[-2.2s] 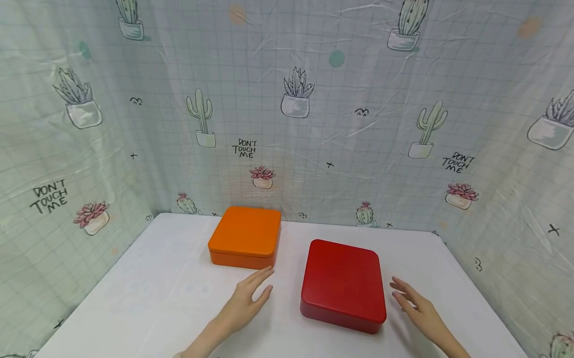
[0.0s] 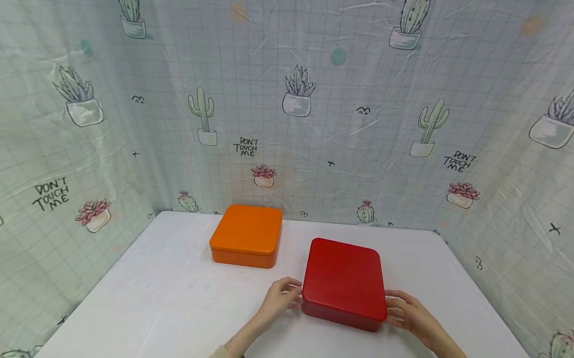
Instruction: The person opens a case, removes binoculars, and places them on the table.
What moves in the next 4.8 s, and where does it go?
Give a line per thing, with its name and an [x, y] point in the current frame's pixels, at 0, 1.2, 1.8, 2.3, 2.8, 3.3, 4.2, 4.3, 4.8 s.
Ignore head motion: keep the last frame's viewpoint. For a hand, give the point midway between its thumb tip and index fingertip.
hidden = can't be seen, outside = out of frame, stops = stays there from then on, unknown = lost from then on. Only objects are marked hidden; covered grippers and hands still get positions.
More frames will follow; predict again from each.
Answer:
red square tin lid: [344, 278] [344, 278] [345, 278] [345, 278] [345, 278] [347, 276] [354, 277] [355, 277] [363, 278]
left hand: [300, 290] [302, 292] [303, 291] [303, 292] [304, 290] [305, 289] [311, 292] [313, 291] [321, 290]
right hand: [382, 297] [383, 306] [384, 305] [384, 306] [384, 305] [387, 304] [397, 304] [399, 303] [407, 305]

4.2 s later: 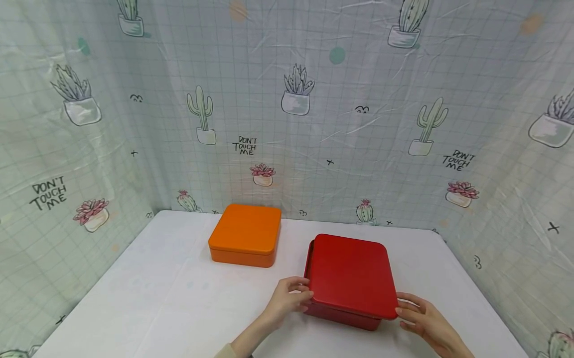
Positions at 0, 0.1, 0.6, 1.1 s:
red square tin lid: [352, 275] [354, 275] [361, 276] [370, 277]
left hand: [310, 290] [311, 290] [319, 288] [326, 289]
right hand: [395, 302] [397, 302] [406, 303] [414, 305]

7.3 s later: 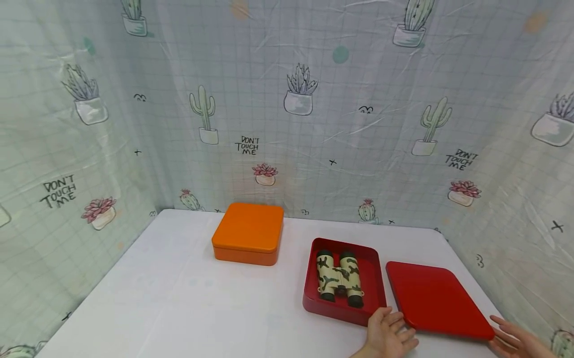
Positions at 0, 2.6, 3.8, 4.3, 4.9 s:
left hand: [399, 316] [395, 302] [358, 286] [342, 283] [332, 282]

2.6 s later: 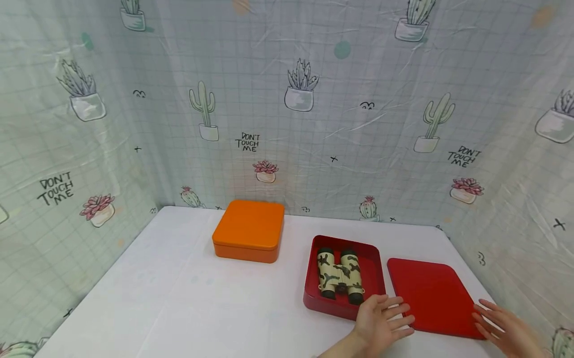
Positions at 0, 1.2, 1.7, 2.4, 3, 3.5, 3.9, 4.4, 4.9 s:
left hand: [396, 300] [358, 284] [342, 280] [333, 280] [334, 275] [340, 272] [343, 275] [343, 279] [344, 280]
right hand: [481, 302] [427, 288] [406, 288] [382, 291] [368, 294] [364, 293] stops

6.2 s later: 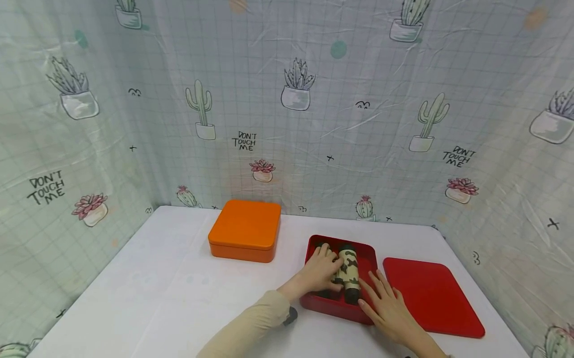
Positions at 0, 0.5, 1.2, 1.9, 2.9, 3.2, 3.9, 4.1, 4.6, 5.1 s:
camouflage binoculars: [337, 271] [335, 267] [330, 259] [310, 261] [285, 271] [280, 274] [278, 283] [278, 288] [278, 295] [279, 295]
left hand: [342, 276] [339, 270] [333, 265] [314, 266] [289, 276] [285, 278] [281, 288] [282, 293] [281, 299] unknown

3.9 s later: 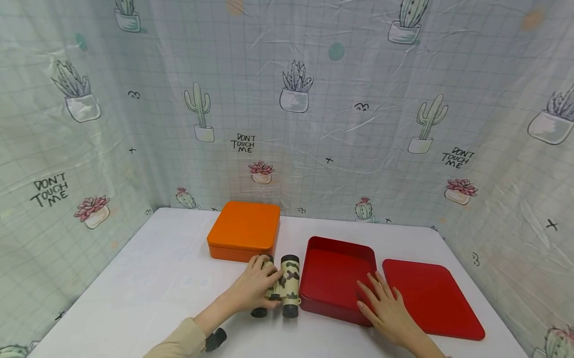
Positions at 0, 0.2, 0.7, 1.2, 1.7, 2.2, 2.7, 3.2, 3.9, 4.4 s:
camouflage binoculars: [277, 285] [277, 290] [277, 297] stops

